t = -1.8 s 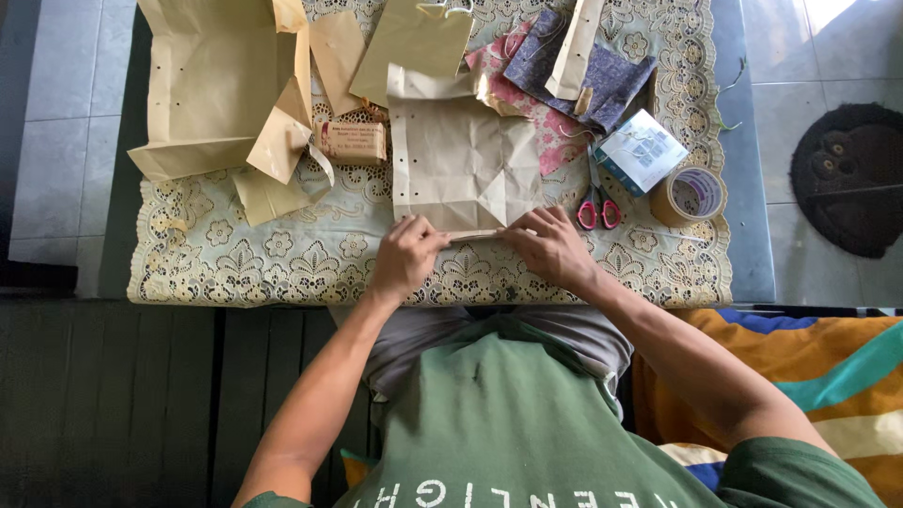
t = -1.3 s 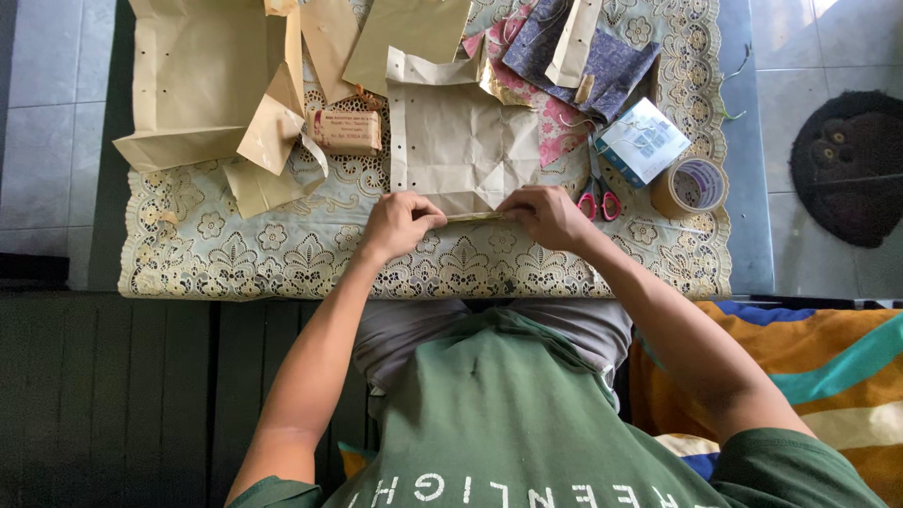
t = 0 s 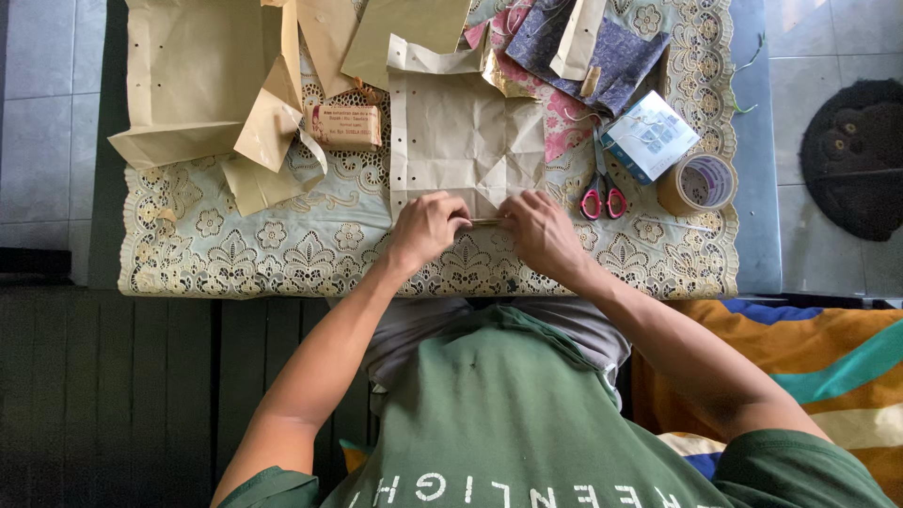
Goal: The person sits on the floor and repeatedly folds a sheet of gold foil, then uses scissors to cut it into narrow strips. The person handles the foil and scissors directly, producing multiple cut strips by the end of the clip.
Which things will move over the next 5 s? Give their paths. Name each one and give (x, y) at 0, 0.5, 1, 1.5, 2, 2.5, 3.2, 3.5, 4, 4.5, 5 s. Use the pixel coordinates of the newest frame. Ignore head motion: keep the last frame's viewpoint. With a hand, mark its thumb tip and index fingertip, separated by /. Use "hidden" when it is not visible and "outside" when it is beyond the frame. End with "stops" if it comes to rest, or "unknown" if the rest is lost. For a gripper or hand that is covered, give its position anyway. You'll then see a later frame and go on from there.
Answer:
left hand: (470, 221)/(464, 218) (448, 228)/(431, 224) (433, 221)/(419, 217) (415, 220)/(407, 220) (412, 217)/(406, 218) (416, 226)/(392, 220) (444, 249)/(438, 224) (469, 275)/(452, 226) (434, 262)/(396, 229) (426, 263)/(397, 228) (419, 265)/(396, 230)
right hand: (504, 219)/(505, 217) (508, 222)/(520, 217) (507, 222)/(523, 216) (517, 223)/(529, 214) (519, 220)/(530, 208) (519, 223)/(532, 211) (504, 231)/(506, 229) (479, 227)/(500, 219) (476, 235)/(507, 229) (473, 237)/(507, 227) (520, 232)/(544, 210)

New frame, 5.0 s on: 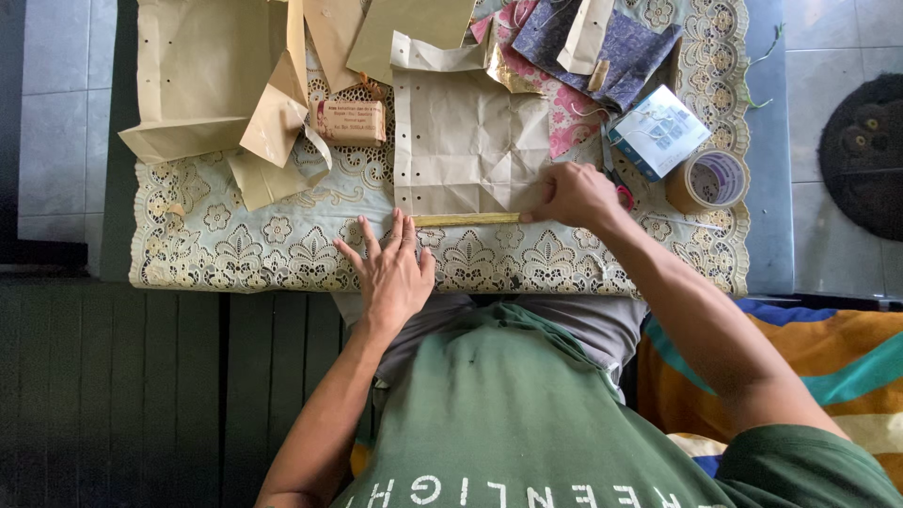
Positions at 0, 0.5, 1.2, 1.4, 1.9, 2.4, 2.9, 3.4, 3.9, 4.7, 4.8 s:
gold foil sheet with paper backing: (470, 135) (474, 137) (480, 127) (479, 122) (480, 114) (500, 117) (483, 117) (493, 117) (503, 112) (526, 111) (527, 111)
pink and black scissors: (612, 176) (612, 176) (612, 176) (612, 176) (612, 176) (612, 176) (607, 179) (618, 188) (607, 240) (508, 253) (509, 249)
left hand: (424, 252)/(402, 217) (430, 244)/(403, 213) (485, 206)/(494, 186) (482, 207)/(493, 181) (490, 188)/(486, 153) (469, 142)/(455, 150) (415, 126)/(408, 139) (459, 171)/(455, 166) (459, 169)/(464, 155) (474, 159)/(465, 150) (476, 158)/(472, 167)
right hand: (526, 222)/(551, 199) (541, 216)/(562, 196) (553, 200)/(546, 184) (547, 203)/(548, 172) (548, 176)/(546, 153) (599, 140)/(600, 117) (599, 194)/(616, 179) (621, 210)/(629, 192) (599, 258)/(597, 242) (503, 265)/(507, 260) (507, 258)/(507, 254)

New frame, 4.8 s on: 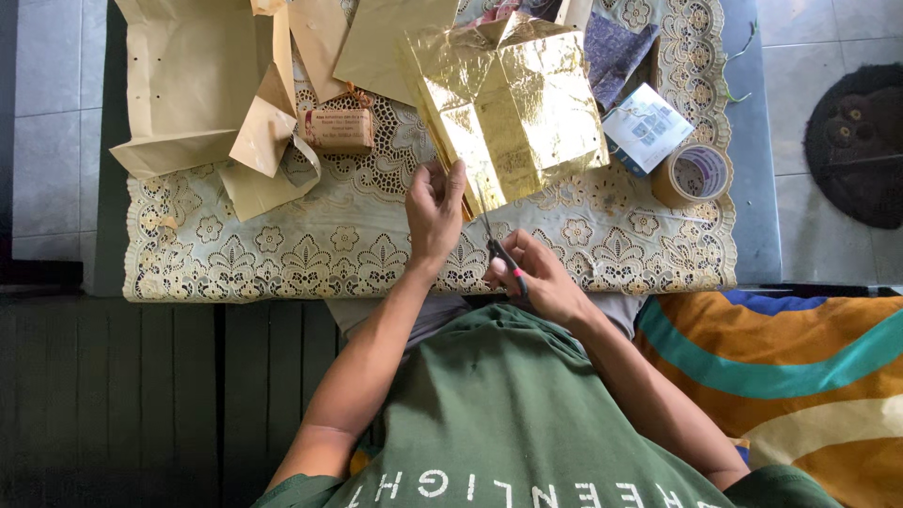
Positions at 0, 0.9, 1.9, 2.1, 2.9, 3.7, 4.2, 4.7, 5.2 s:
gold foil sheet with paper backing: (509, 116) (516, 122) (521, 124) (539, 136) (537, 133) (546, 142) (550, 141) (549, 139) (542, 143)
pink and black scissors: (498, 253) (495, 246) (492, 256) (500, 242) (497, 242) (499, 223) stops
left hand: (461, 164)/(458, 173) (458, 168)/(458, 188) (458, 168)/(461, 189) (474, 181)/(473, 202) (471, 179)/(470, 202) (480, 191)/(477, 208) (462, 174)/(466, 205) (470, 169)/(472, 168) (468, 167)/(464, 164)
right hand: (495, 262)/(496, 258) (497, 257)/(497, 259) (488, 264)/(493, 262) (494, 249)/(495, 250) (492, 251)/(496, 251) (495, 231)/(502, 237) stops

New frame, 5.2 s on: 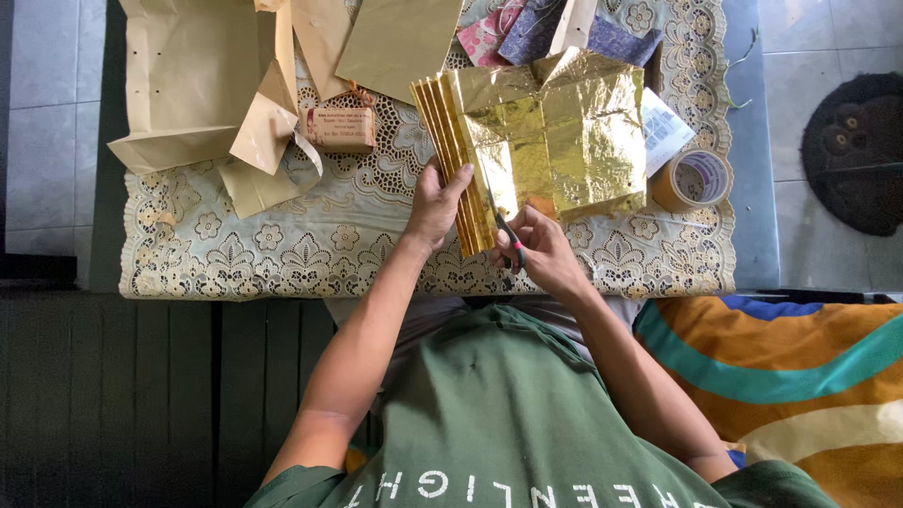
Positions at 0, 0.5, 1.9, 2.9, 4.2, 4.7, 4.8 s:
gold foil sheet with paper backing: (545, 144) (548, 141) (566, 175) (575, 176) (583, 174) (592, 178) (593, 177)
pink and black scissors: (502, 224) (506, 226) (504, 208) (504, 203) (507, 194) (510, 182) (508, 182)
left hand: (471, 167)/(466, 163) (477, 170)/(468, 157) (490, 187)/(481, 177) (491, 204)/(484, 188) (488, 205)/(490, 190) (494, 216)/(495, 199) (493, 217)/(495, 198)
right hand: (498, 233)/(505, 235) (498, 231)/(507, 235) (496, 214)/(510, 222) (493, 208)/(508, 216) (497, 198)/(511, 203) (499, 186)/(512, 195) (499, 185)/(511, 194)

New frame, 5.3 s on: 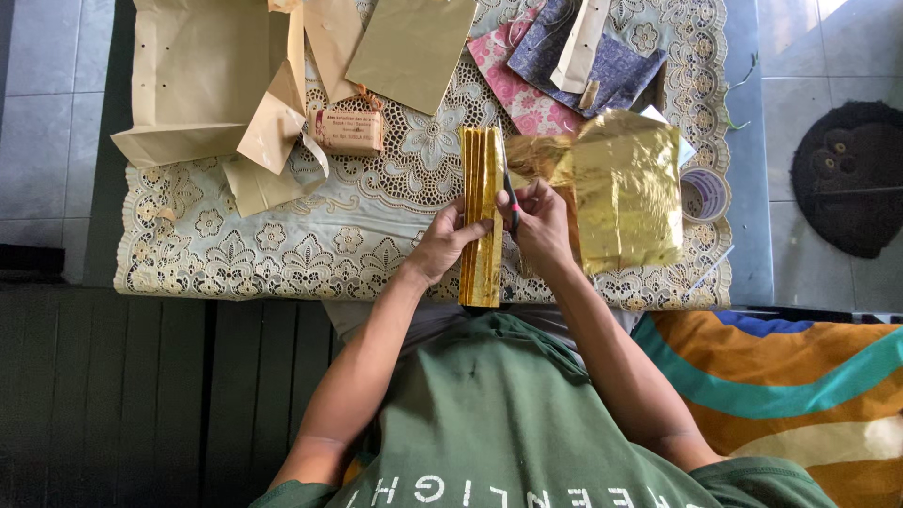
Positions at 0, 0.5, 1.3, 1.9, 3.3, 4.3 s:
gold foil sheet with paper backing: (597, 193) (597, 193) (575, 210) (486, 69) (458, 69) (458, 69)
pink and black scissors: (509, 190) (591, 206) (681, 189) (634, 145) hidden hidden
pleated gold foil strip: (481, 216) (451, 230) (480, 229) (433, 115) (492, 209) (512, 210)
left hand: (490, 223)/(495, 205) (471, 238)/(467, 228) (489, 228)/(498, 234) (445, 113)/(449, 92) (504, 235)/(516, 235) (522, 211)/(522, 219)
right hand: (500, 190)/(515, 197) (574, 204)/(593, 194) (639, 207)/(671, 188) (606, 157)/(631, 120) (508, 207)/(499, 194) (516, 169)/(528, 164)

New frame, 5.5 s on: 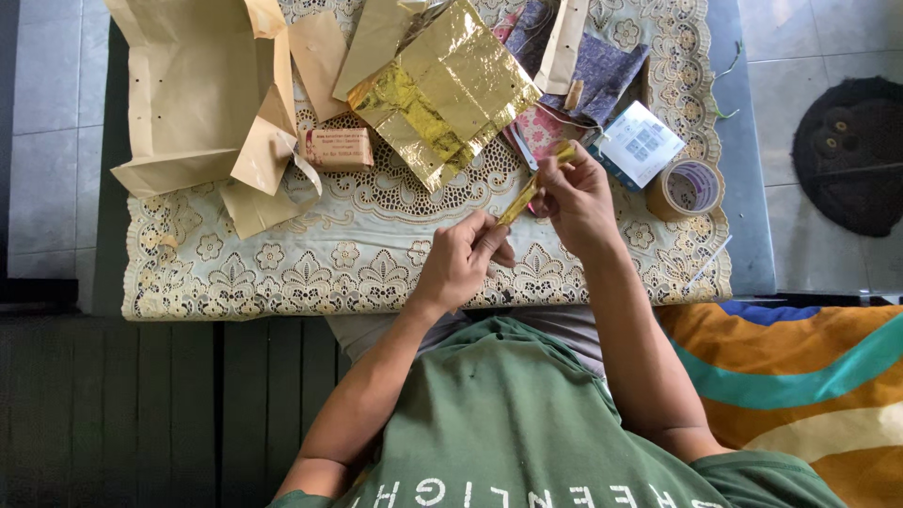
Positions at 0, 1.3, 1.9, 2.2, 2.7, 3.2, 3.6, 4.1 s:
pleated gold foil strip: (502, 222) (499, 223) (505, 231) (489, 216) (471, 206) (467, 211) (476, 220) (483, 214)
left hand: (503, 229)/(503, 239) (502, 228)/(509, 237) (492, 236)/(497, 234) (470, 217)/(489, 207) (462, 212)/(471, 194) (471, 202)/(474, 208) (476, 216)/(471, 209) (477, 202)/(477, 195)
right hand: (548, 156)/(542, 161) (531, 174)/(523, 157) (546, 176)/(542, 178) (551, 184)/(534, 189) (535, 205)/(530, 197) (491, 228)/(491, 225) (496, 230)/(491, 221) (503, 195)/(499, 191)

